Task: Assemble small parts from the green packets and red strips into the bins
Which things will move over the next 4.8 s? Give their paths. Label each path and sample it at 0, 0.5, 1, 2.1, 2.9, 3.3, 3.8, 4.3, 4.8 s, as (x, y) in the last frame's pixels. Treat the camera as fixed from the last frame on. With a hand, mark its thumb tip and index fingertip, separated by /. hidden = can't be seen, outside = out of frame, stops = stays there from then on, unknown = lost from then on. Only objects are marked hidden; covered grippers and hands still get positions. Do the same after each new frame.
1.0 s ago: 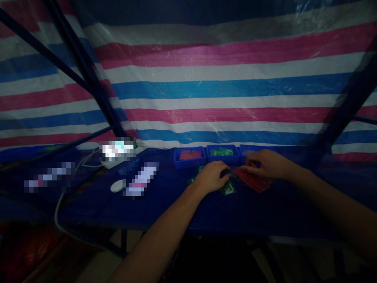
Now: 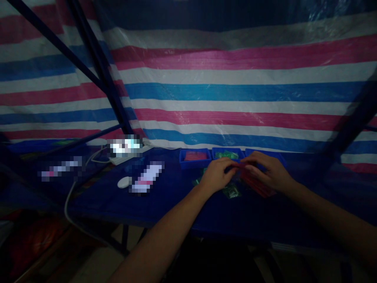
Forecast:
red zip bag of small parts: (243, 167) (235, 158) (236, 157) (234, 154) (237, 159) (236, 158) (236, 157) (243, 158) (238, 158)
left hand: (238, 169)/(242, 167) (238, 164)/(234, 156) (236, 165)/(235, 163) (232, 161)/(231, 157) (234, 161)/(230, 157) (234, 164)/(233, 157) (244, 175)/(240, 162) (236, 163)/(237, 164) (236, 163)/(227, 148)
right hand: (246, 169)/(240, 165) (241, 166)/(240, 162) (241, 165)/(240, 161) (244, 158)/(245, 150) (243, 161)/(243, 156) (244, 159)/(245, 154) (242, 163)/(238, 162) (242, 163)/(242, 146) (244, 158)/(245, 155)

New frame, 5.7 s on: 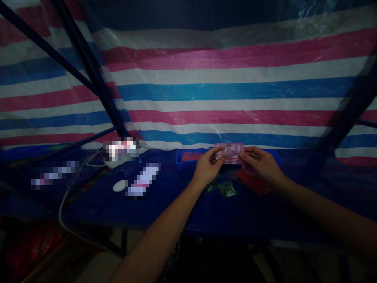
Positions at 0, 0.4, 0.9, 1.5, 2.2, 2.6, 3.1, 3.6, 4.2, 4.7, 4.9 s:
red zip bag of small parts: (230, 153) (200, 146) (198, 154) (189, 156) stops
red zip bag of small parts: hidden (251, 179) (251, 179) (251, 179) (251, 179) (250, 177) (245, 160) (229, 160) (229, 156) (230, 161) (230, 161)
left hand: (225, 159)/(225, 148) (197, 148)/(195, 138) (193, 151)/(195, 146) (207, 163)/(201, 157) (210, 162)/(202, 158) (210, 162)/(204, 159) (213, 153)/(212, 151) (226, 163)/(224, 160) (228, 164)/(225, 154) (219, 162)/(224, 159) (218, 158)/(224, 158)
right hand: (241, 155)/(242, 153) (241, 156)/(240, 154) (240, 158)/(239, 155) (236, 164)/(235, 160) (248, 174)/(243, 172) (253, 177)/(245, 173) (252, 155)/(242, 142) (233, 161)/(231, 151) (235, 161)/(234, 155) (239, 162)/(235, 163) (240, 163)/(234, 166)

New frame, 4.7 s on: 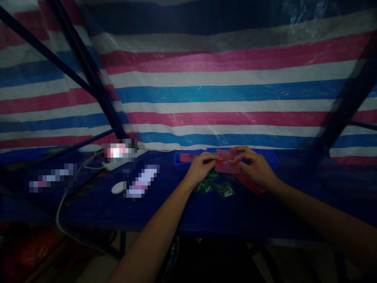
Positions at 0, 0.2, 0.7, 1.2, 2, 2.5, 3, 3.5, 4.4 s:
red zip bag of small parts: (227, 162) (226, 162) (213, 160) (224, 159) (223, 160) (222, 157) (197, 154) (198, 155) (189, 157)
left hand: (217, 162)/(222, 160) (215, 159)/(221, 159) (219, 160)/(214, 148) (223, 161)/(215, 150) (220, 158)/(223, 156) (221, 162)/(222, 155) (191, 156)/(195, 152) (197, 156)/(198, 156) (207, 168)/(201, 157)
right hand: (236, 162)/(232, 164) (236, 163)/(231, 166) (238, 160)/(232, 157) (232, 161)/(234, 159) (234, 158)/(233, 149) (234, 157)/(235, 148) (232, 159)/(231, 151) (231, 159)/(231, 152) (224, 185)/(219, 175)

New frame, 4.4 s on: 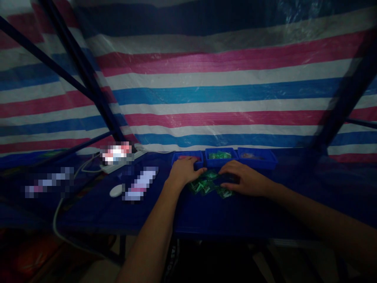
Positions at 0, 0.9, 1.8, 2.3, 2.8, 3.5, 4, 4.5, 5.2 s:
green packet of small parts: (224, 190) (224, 177) (225, 161) (224, 164) (221, 159) (223, 161) (219, 160) (220, 156) hidden
left hand: (206, 169)/(200, 158) (203, 155)/(196, 149) (225, 166)/(223, 157) (232, 173)/(230, 163) (221, 164)/(222, 160) (231, 172)/(229, 162) (224, 165)/(224, 165) (223, 173)/(221, 167) (218, 166)/(222, 160)
right hand: (224, 186)/(219, 176) (226, 177)/(223, 178) (229, 163)/(230, 158) (229, 162)/(228, 160) (229, 164)/(229, 154) (228, 166)/(229, 160) (230, 164)/(226, 164) (232, 163)/(228, 149) (230, 165)/(226, 160)

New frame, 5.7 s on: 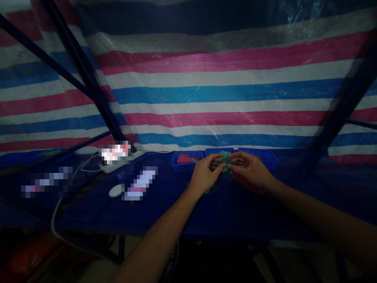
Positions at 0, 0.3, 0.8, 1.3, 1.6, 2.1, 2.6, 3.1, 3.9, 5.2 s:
green packet of small parts: (224, 162) (226, 159) (228, 161) (222, 160) (222, 159) (222, 158) (221, 155) hidden hidden hidden
left hand: (226, 166)/(225, 156) (222, 159)/(225, 155) (225, 166)/(226, 162) (223, 166)/(223, 168) (224, 166)/(221, 156) (221, 165)/(221, 159) (217, 159)/(213, 149) (220, 165)/(223, 159) (213, 158)/(212, 164) (215, 156)/(214, 164)
right hand: (229, 167)/(229, 160) (232, 164)/(230, 161) (231, 164)/(230, 153) (232, 162)/(229, 162) (232, 163)/(227, 163) (230, 166)/(224, 165) (232, 163)/(227, 158) (227, 176)/(222, 167) (218, 202)/(207, 196) (213, 201)/(202, 189)

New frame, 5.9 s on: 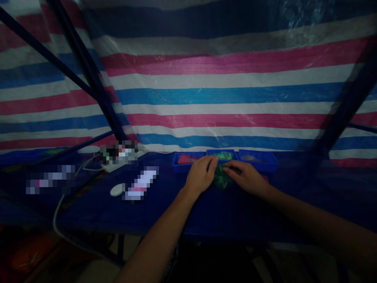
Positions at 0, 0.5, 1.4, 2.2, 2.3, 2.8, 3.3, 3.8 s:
green packet of small parts: (220, 167) (226, 161) (225, 163) (224, 161) (226, 163) (223, 162) stops
left hand: (218, 160)/(222, 163) (224, 168)/(225, 156) (222, 166)/(221, 160) (224, 168)/(220, 155) (225, 169)/(223, 159) (223, 169)/(225, 159) (217, 166)/(223, 164) (228, 168)/(226, 168)
right hand: (225, 170)/(221, 170) (228, 167)/(231, 160) (229, 164)/(233, 161) (229, 164)/(229, 162) (231, 162)/(233, 159) (229, 164)/(229, 155) (232, 166)/(229, 166) (230, 170)/(224, 174)

